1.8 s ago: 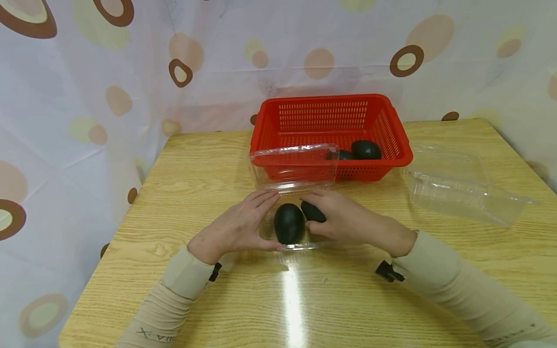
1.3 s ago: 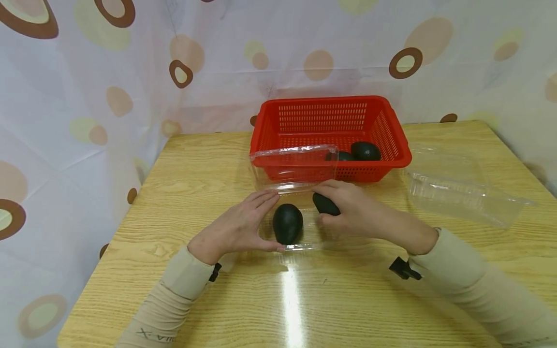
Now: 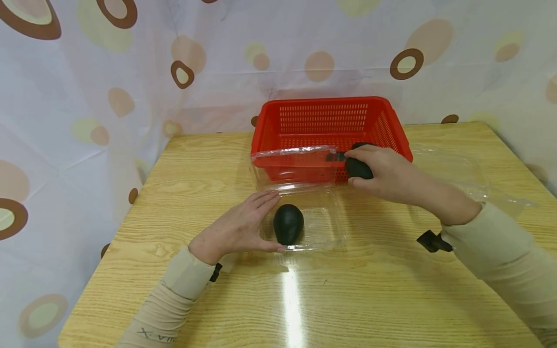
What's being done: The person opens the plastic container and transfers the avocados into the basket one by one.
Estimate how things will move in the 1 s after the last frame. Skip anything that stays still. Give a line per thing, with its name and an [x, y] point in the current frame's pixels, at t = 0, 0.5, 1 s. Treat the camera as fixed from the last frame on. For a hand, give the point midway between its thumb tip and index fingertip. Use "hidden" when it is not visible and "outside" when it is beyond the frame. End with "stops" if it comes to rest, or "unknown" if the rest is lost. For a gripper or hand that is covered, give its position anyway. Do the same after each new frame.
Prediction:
dark green avocado: [359, 168] [359, 152] [353, 140]
right hand: [350, 169] [349, 154] [345, 143]

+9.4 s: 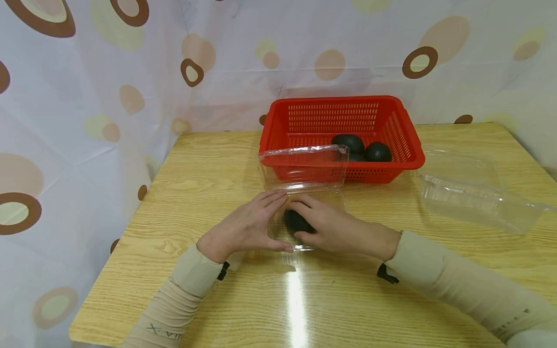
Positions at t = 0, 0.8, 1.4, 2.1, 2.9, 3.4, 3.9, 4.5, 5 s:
dark green avocado: [298, 222] [301, 222] [303, 220] [316, 213] [337, 200] [352, 190] [366, 181] [380, 164] [383, 151]
right hand: [295, 219] [295, 220] [298, 219] [308, 211] [330, 201] [343, 192] [357, 183] [370, 166] [375, 153]

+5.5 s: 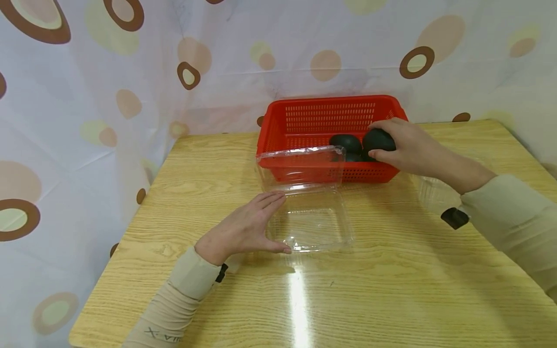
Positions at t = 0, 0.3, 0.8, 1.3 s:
dark green avocado: [379, 142] [377, 141] [370, 136] [366, 135]
right hand: [372, 144] [372, 140] [367, 134] [363, 134]

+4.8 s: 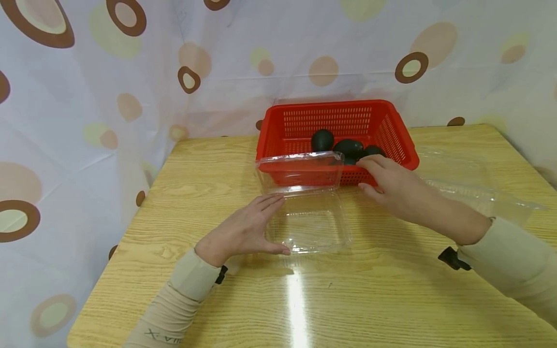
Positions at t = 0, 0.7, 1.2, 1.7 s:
right hand: [360, 177] [342, 205] [328, 217] unknown

